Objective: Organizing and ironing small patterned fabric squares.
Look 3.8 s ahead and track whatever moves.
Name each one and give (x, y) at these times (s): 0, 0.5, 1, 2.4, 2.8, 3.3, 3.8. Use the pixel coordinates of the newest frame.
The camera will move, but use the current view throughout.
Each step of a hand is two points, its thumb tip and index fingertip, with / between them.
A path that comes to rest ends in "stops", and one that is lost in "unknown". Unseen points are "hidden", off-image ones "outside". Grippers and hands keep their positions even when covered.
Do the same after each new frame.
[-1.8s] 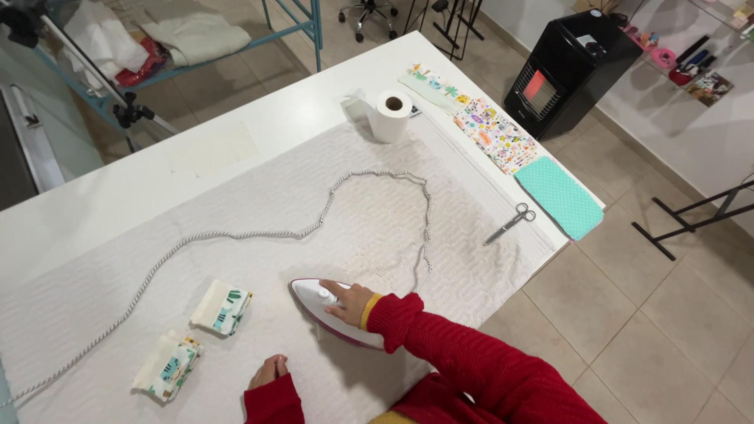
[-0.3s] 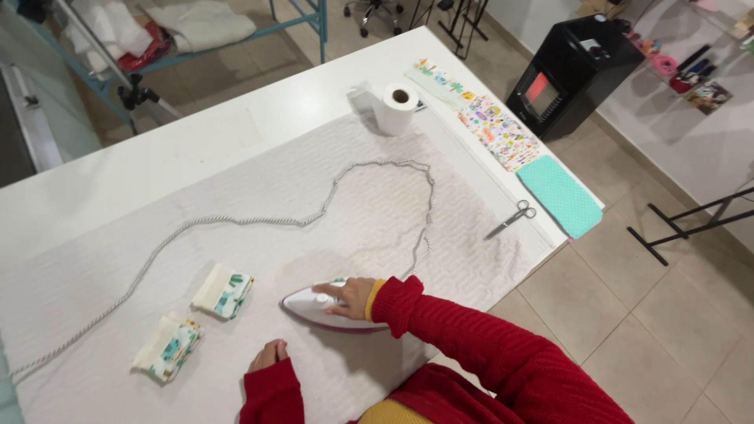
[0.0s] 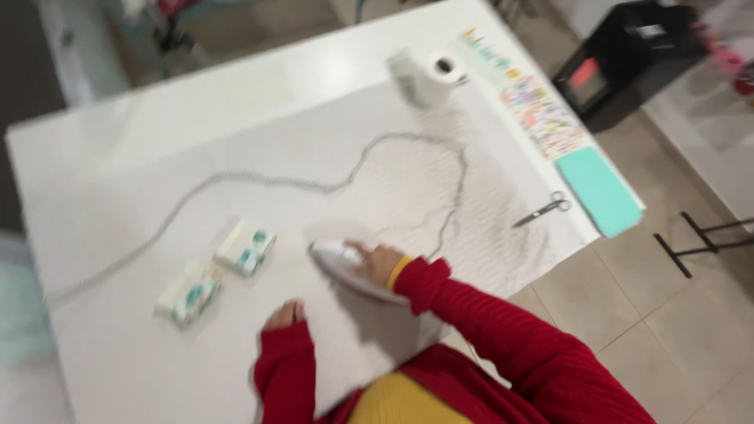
white and purple iron: (356, 270) (386, 263) (353, 274) (351, 276) (321, 280) (325, 285) (313, 283)
cream jungle-print fabric square: hidden (337, 270) hidden (290, 276) (281, 288) hidden hidden
left hand: (298, 302)/(297, 303) (283, 302)/(281, 302) (317, 314)/(312, 300) (280, 275)/(265, 259) (293, 298)/(278, 278) (281, 307)/(269, 288) (278, 322)/(272, 302)
right hand: (351, 267)/(346, 239) (383, 251)/(386, 225) (354, 269)/(353, 240) (349, 272)/(344, 240) (319, 278)/(310, 248) (321, 279)/(314, 254) (307, 282)/(301, 256)

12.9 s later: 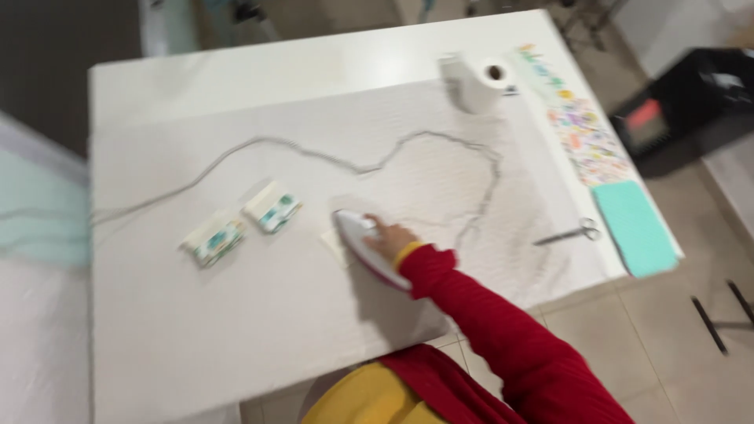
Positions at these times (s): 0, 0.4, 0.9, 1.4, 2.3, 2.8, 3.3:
white and purple iron: (369, 247) (397, 251) (389, 255) (353, 269) (387, 248) (388, 233) (383, 239)
cream jungle-print fabric square: (336, 245) (336, 245) (320, 239) (324, 244) (332, 254) (328, 237) (318, 205)
cream jungle-print fabric square: (272, 206) (272, 206) (272, 206) (272, 206) (240, 218) (308, 282) (308, 282)
right hand: (364, 238)/(366, 214) (391, 239)/(398, 213) (385, 248)/(390, 219) (352, 263)/(354, 233) (383, 239)/(387, 212) (386, 224)/(394, 196) (380, 233)/(385, 203)

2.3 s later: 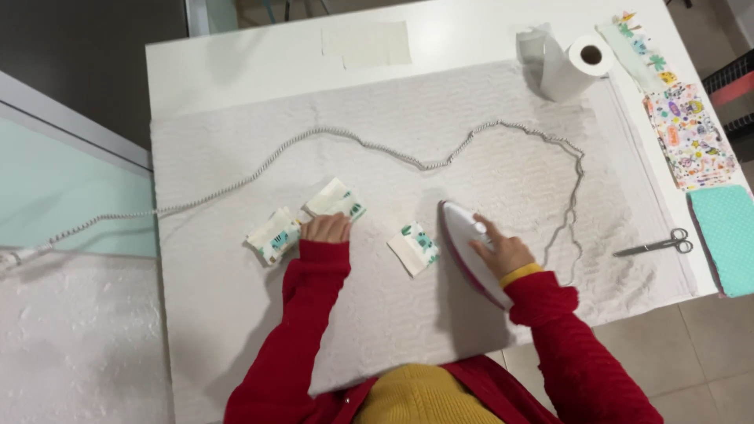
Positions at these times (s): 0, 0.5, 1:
white and purple iron: (472, 252) (478, 237) (474, 243)
cream jungle-print fabric square: (413, 250) (409, 231) (407, 199)
cream jungle-print fabric square: (335, 203) (385, 273) (385, 273)
left hand: (346, 221)/(342, 224) (403, 221)/(392, 202) (394, 217)/(381, 198)
right hand: (470, 242)/(477, 214) (479, 228)/(489, 199) (472, 237)/(480, 206)

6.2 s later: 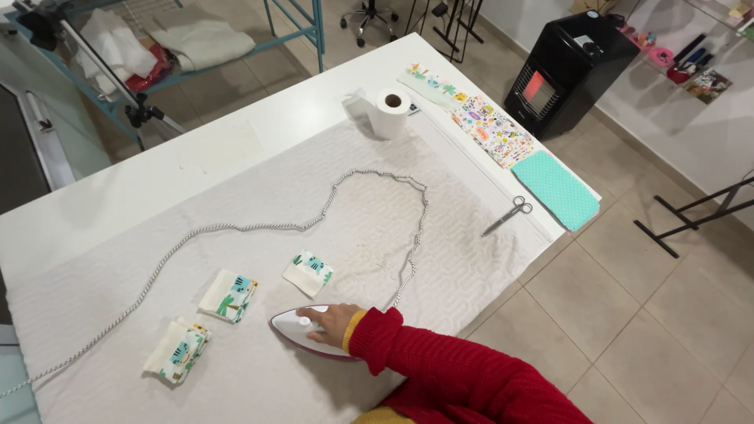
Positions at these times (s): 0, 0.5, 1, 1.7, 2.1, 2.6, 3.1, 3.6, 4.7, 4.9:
white and purple iron: (316, 330) (348, 330) (362, 321) (322, 358) (331, 350) (353, 346) (370, 327) (309, 354) (320, 356) (319, 357)
cream jungle-print fabric square: hidden hidden (265, 345) (265, 345) (265, 355) (265, 367) (247, 355) hidden hidden hidden
right hand: (309, 338)/(300, 312) (349, 336)/(338, 306) (364, 323)/(353, 291) (321, 366)/(311, 333) (329, 358)/(323, 322) (351, 348)/(343, 316) (366, 327)/(358, 292) (308, 358)/(300, 324) (316, 366)/(310, 335) (316, 368)/(309, 336)

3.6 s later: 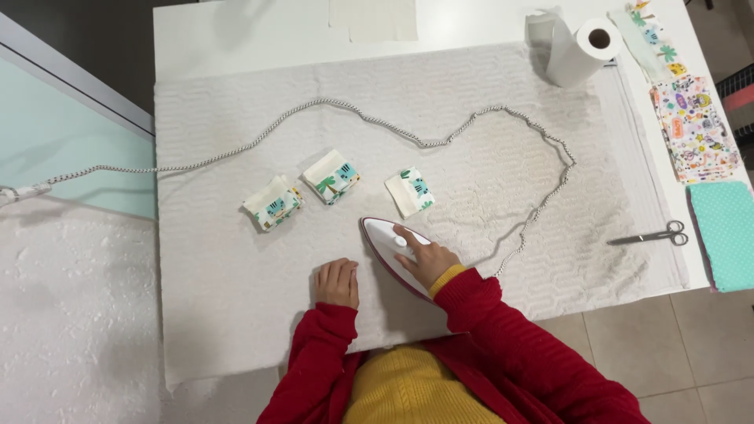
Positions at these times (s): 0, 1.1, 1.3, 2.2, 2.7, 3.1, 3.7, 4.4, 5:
white and purple iron: (397, 254) (407, 261) (407, 262) (431, 276) (434, 270) (409, 267) (410, 259) (424, 269) (415, 256)
left hand: (353, 271)/(354, 264) (354, 266)/(352, 269) (353, 268)/(351, 270) (351, 260)/(349, 262) (346, 261)/(344, 264) (359, 261)/(357, 263) (355, 263)/(354, 267) (365, 254)/(358, 247) (359, 242)/(355, 232)
right hand: (396, 257)/(398, 225) (402, 268)/(403, 239) (401, 269)/(403, 239) (427, 277)/(429, 246) (431, 273)/(433, 240) (409, 274)/(410, 242) (407, 265)/(408, 236) (425, 271)/(429, 241) (413, 259)/(416, 228)

